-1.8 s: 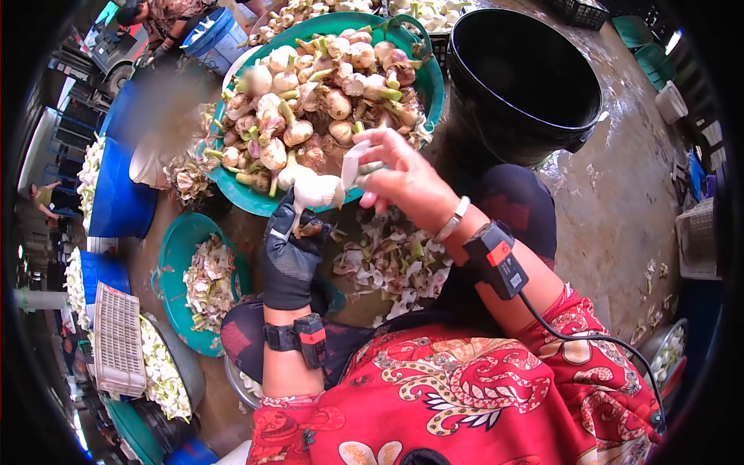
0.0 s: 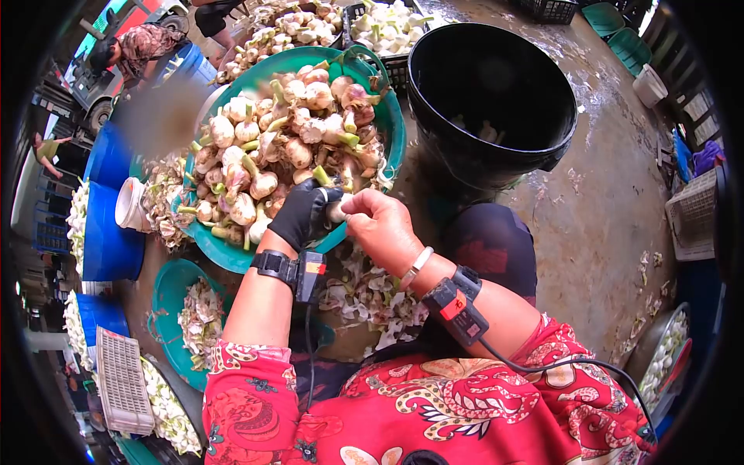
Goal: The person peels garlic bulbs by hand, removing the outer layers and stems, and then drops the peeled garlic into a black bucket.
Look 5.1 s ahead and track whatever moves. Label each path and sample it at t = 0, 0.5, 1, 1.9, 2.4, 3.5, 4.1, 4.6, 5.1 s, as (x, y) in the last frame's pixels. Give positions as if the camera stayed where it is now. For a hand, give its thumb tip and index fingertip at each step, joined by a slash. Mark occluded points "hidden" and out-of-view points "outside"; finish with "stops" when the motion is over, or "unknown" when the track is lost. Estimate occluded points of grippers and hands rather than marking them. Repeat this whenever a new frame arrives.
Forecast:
garlic bulb: (336, 207) (308, 248) (297, 256) (300, 281) (262, 246) (281, 271) (465, 64) hidden hidden
long-stemmed garlic bulb: hidden hidden hidden hidden hidden hidden hidden (360, 147) (322, 237)
left hand: (341, 209)/(341, 199) (290, 257)/(295, 241) (277, 265)/(282, 251) (274, 282)/(271, 266) (240, 260)/(239, 241) (243, 271)/(254, 254) (300, 183)/(302, 168) (346, 144)/(354, 127) (289, 240)/(296, 213)
right hand: (347, 219)/(345, 207) (303, 271)/(301, 225) (294, 266)/(288, 228) (303, 263)/(295, 269) (339, 300)/(340, 295) (304, 295)/(313, 285) (327, 291)/(327, 289) (365, 204)/(363, 199) (323, 239)/(308, 220)

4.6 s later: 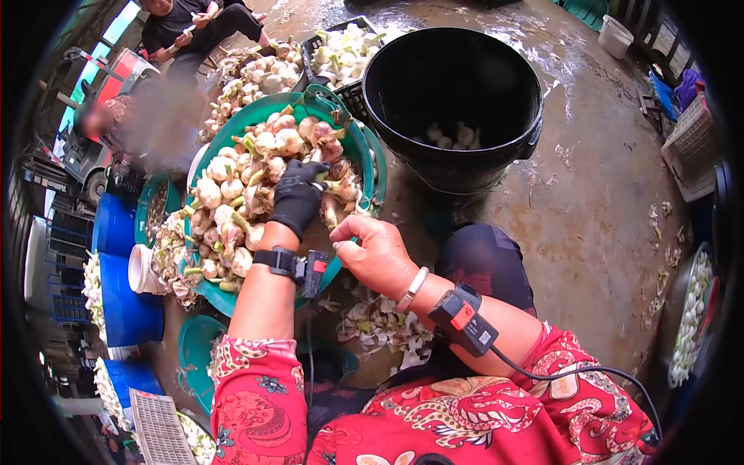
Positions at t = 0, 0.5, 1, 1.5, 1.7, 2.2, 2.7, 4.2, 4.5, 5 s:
long-stemmed garlic bulb: (334, 184) (306, 280) (316, 285) (320, 288) (322, 295) (322, 300) (317, 309) (260, 291) (328, 85) hidden
left hand: (320, 184)/(324, 166) (278, 288)/(280, 262) (283, 295)/(292, 280) (303, 302)/(301, 285) (293, 306)/(295, 293) (298, 303)/(296, 286) (295, 322)/(295, 305) (228, 299)/(244, 281) (263, 198)/(265, 171) (324, 222)/(324, 205)
right hand: (340, 241)/(338, 237) (303, 283)/(292, 267) (303, 292)/(304, 267) (310, 279)/(310, 268) (310, 273)/(306, 290) (310, 284)/(306, 292) (307, 297)/(298, 298) (351, 274)/(354, 274) (355, 319)/(354, 317) (349, 257)/(343, 235)

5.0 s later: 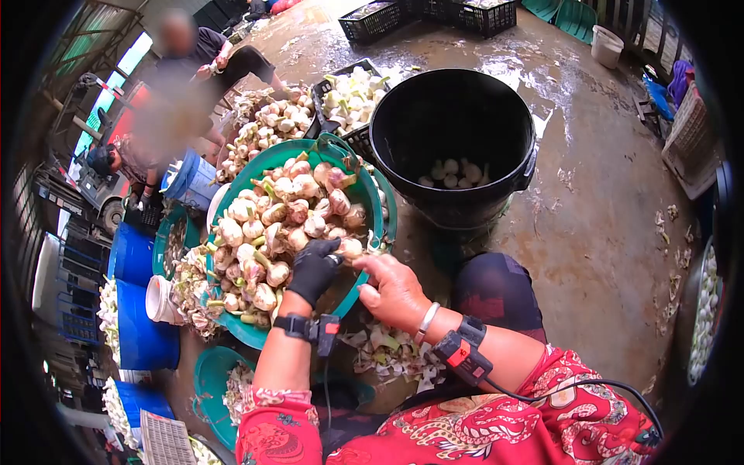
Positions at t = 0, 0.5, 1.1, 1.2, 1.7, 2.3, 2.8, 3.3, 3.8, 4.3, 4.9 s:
garlic bulb: (350, 248) (345, 292) (333, 319) (335, 320) (341, 313) (341, 310) (301, 316) (333, 153) hidden hidden hidden
garlic bulb: hidden (337, 243) (337, 243) (337, 243) (337, 243) (337, 243) (337, 243) (337, 243) (340, 245) (306, 317) (309, 311)
left hand: (339, 260)/(339, 245) (305, 331)/(309, 321) (313, 325)/(320, 316) (316, 327)/(322, 319) (323, 334)/(321, 321) (316, 336)/(302, 310) (278, 327)/(288, 316) (293, 239)/(296, 225) (330, 250)/(329, 247) (318, 362)/(302, 320) (259, 346)/(265, 338)
right hand: (362, 290)/(356, 271) (339, 297)/(338, 279) (328, 332)/(323, 302) (329, 323)/(325, 303) (337, 314)/(334, 305) (334, 327)/(326, 303) (364, 261)/(349, 246) (364, 334)/(355, 326) (366, 283)/(359, 276) (297, 315)/(298, 289) (292, 310)/(313, 289)

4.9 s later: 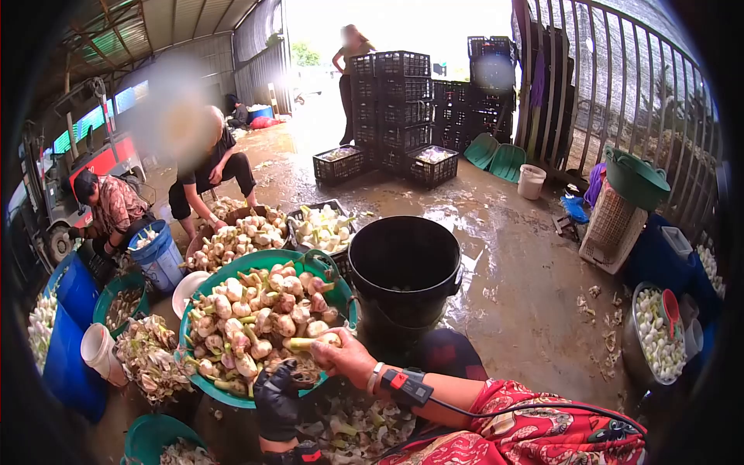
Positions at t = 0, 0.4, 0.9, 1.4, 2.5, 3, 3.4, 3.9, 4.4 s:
garlic bulb: (325, 345) (332, 342) (306, 371) (307, 368) (315, 362) (318, 371) (327, 373) (338, 367) (321, 374)
left hand: (285, 367)/(290, 362) (312, 382)/(306, 369) (306, 394)/(304, 375) (308, 402)/(304, 384) (294, 377)/(297, 363) (308, 385)/(305, 371) (313, 390)/(311, 377) (295, 386)/(299, 384) (303, 387)/(295, 370)
right hand: (314, 342)/(322, 337) (324, 333)/(328, 337) (303, 393)/(296, 349) (305, 390)/(301, 344) (309, 355)/(308, 345) (319, 352)/(310, 373) (324, 372)/(318, 369) (341, 358)/(318, 368) (315, 359)/(306, 360)

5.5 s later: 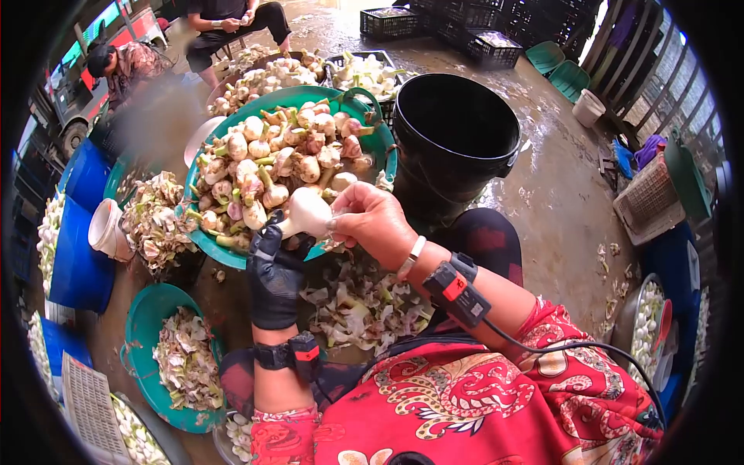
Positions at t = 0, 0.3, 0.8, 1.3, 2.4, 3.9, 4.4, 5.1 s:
garlic bulb: (309, 214) (289, 216) (479, 115) hidden hidden hidden hidden hidden
purple-streaked garlic bulb: (343, 183) (343, 183) (343, 183) (357, 201) (357, 212) (299, 240) (344, 230) (348, 231)
left hand: (269, 231)/(279, 212) (251, 234)/(263, 218) (335, 213)/(339, 194) (336, 215)/(338, 203) (304, 249)/(306, 241) (267, 242)/(272, 226) (316, 259)/(311, 241) (320, 256)/(316, 229)
right hand: (329, 220)/(332, 211) (342, 262)/(338, 235) (434, 149)/(422, 152) (425, 184)/(410, 186) (341, 238)/(343, 189) (347, 308)/(341, 301) (357, 214)/(335, 215) (366, 220)/(337, 208)

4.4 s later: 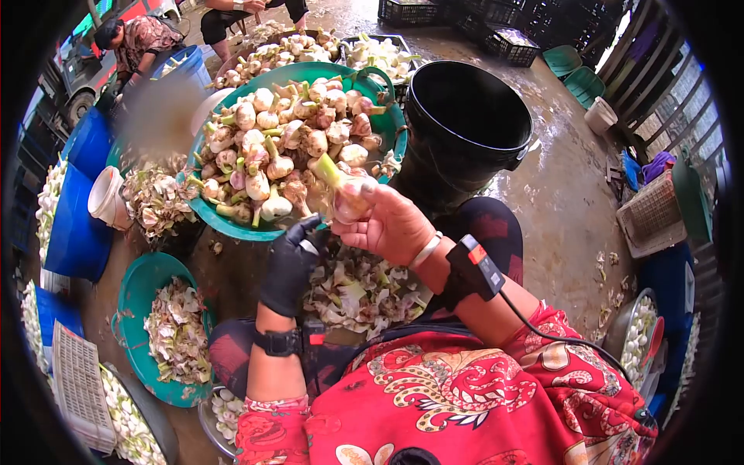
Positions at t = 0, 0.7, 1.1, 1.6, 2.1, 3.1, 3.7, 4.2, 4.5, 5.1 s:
purple-streaked garlic bulb: (352, 198) (352, 200) (351, 217) (353, 214) (356, 212) (360, 236) (286, 210) (352, 220) (279, 207) (469, 105)
left hand: (318, 232)/(314, 213) (322, 228)/(320, 200) (266, 212)/(304, 191) (321, 221)/(328, 211) (321, 218)/(323, 205) (342, 243)/(337, 217) (244, 210)/(260, 198) (332, 227)/(329, 203) (245, 212)/(261, 198) (328, 196)/(328, 182)
right hand: (365, 187)/(341, 187) (373, 193)/(344, 180) (352, 216)/(343, 202) (343, 237)/(352, 197) (347, 235)/(353, 193) (363, 225)/(351, 228) (374, 267)/(369, 263) (350, 240)/(359, 218) (384, 238)/(387, 237) (476, 113)/(436, 120)

